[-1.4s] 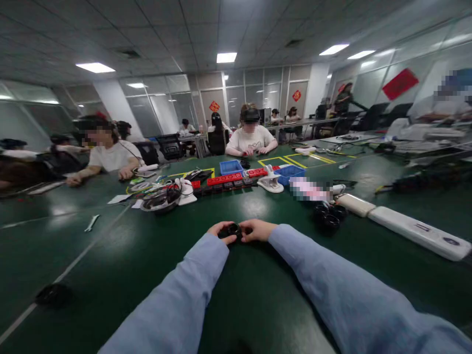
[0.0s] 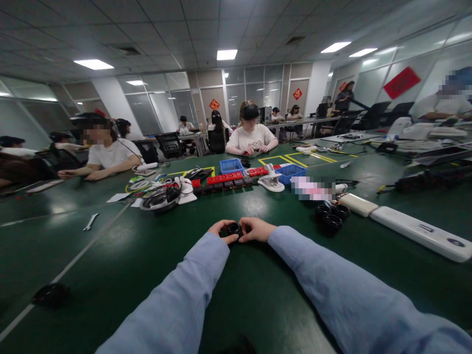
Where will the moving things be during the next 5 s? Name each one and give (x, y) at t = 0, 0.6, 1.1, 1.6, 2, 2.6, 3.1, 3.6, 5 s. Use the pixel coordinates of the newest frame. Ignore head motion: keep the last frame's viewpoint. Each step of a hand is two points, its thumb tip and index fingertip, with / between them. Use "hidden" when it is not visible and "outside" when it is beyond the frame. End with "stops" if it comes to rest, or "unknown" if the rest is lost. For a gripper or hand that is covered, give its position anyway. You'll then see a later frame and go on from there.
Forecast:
right hand: (240, 243)/(240, 232) (242, 245)/(232, 229) (237, 248)/(240, 235) (230, 244)/(235, 227) (242, 243)/(241, 239) (231, 240)/(239, 231) (242, 246)/(241, 239) (235, 246)/(240, 233) (229, 241)/(239, 229)

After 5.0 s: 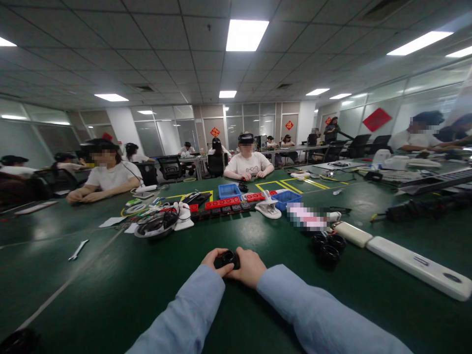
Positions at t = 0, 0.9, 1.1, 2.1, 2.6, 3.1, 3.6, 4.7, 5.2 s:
right hand: (226, 274)/(236, 260) (229, 273)/(236, 265) (231, 277)/(233, 255) (229, 274)/(234, 255) (236, 277)/(237, 266) (228, 272)/(236, 263) (239, 275)/(237, 267) (237, 277)/(235, 263) (228, 274)/(237, 262)

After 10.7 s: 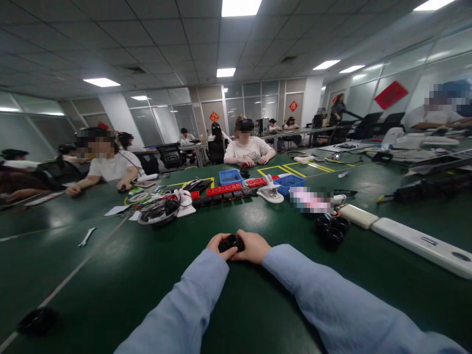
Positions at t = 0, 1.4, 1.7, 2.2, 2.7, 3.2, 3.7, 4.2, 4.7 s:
right hand: (231, 260)/(236, 241) (242, 257)/(238, 250) (236, 259)/(239, 248) (235, 255)/(235, 244) (234, 257)/(240, 247) (241, 258)/(235, 249) (231, 257)/(238, 243) (240, 258)/(234, 249) (233, 255)/(238, 244)

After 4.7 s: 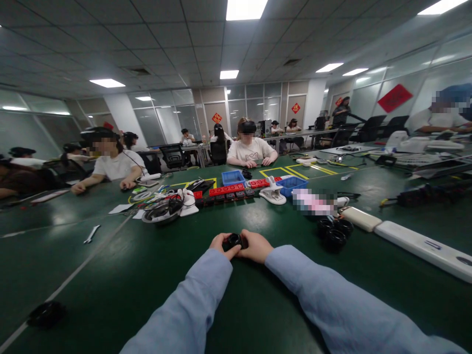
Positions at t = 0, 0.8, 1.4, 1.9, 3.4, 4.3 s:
black plastic ring nut: (240, 241) (240, 242) (241, 230) (248, 228) (314, 319) (369, 246)
black threaded plastic fitting: (232, 241) (231, 242) (231, 245) (229, 243) (247, 240) (247, 240)
left hand: (237, 247)/(231, 236) (236, 248)/(231, 235) (237, 251)/(233, 242) (234, 248)/(228, 239) (240, 285)/(236, 252) (236, 269)/(235, 252)
right hand: (236, 254)/(241, 244) (237, 260)/(236, 236) (241, 239)/(240, 223) (245, 236)/(246, 221) (311, 331)/(303, 308) (362, 246)/(365, 232)

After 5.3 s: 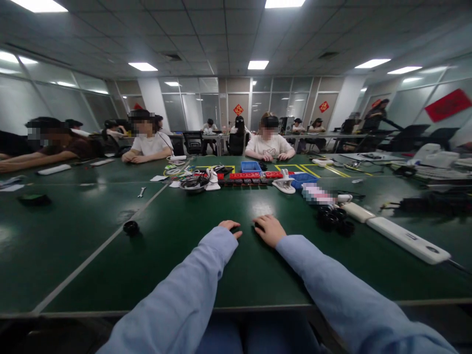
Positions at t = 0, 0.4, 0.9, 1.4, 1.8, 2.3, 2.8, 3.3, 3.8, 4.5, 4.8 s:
black threaded plastic fitting: (259, 225) (338, 269) (382, 224) (355, 225) (348, 228) hidden hidden hidden hidden hidden hidden
black plastic fitting with ring nut: (131, 228) (131, 228) (131, 228) (131, 228) (131, 228) (131, 228) (133, 226) (213, 213) (250, 205) stops
left hand: (240, 232)/(240, 225) (240, 233)/(239, 228) (238, 234)/(238, 228) (236, 236)/(237, 228) (239, 239)/(239, 229) (223, 221)/(215, 204) (148, 220)/(138, 216) (218, 213)/(219, 207) (251, 205)/(251, 194) (241, 211)/(244, 206) (242, 205)/(244, 199)
right hand: (256, 228)/(252, 221) (332, 273)/(326, 263) (369, 216)/(378, 214) (345, 227)/(351, 222) (355, 222)/(360, 220) (258, 248)/(258, 227) (228, 232)/(232, 216) (235, 218)/(236, 208) (263, 203)/(262, 194) (259, 209)/(252, 201) (256, 205)/(253, 195)

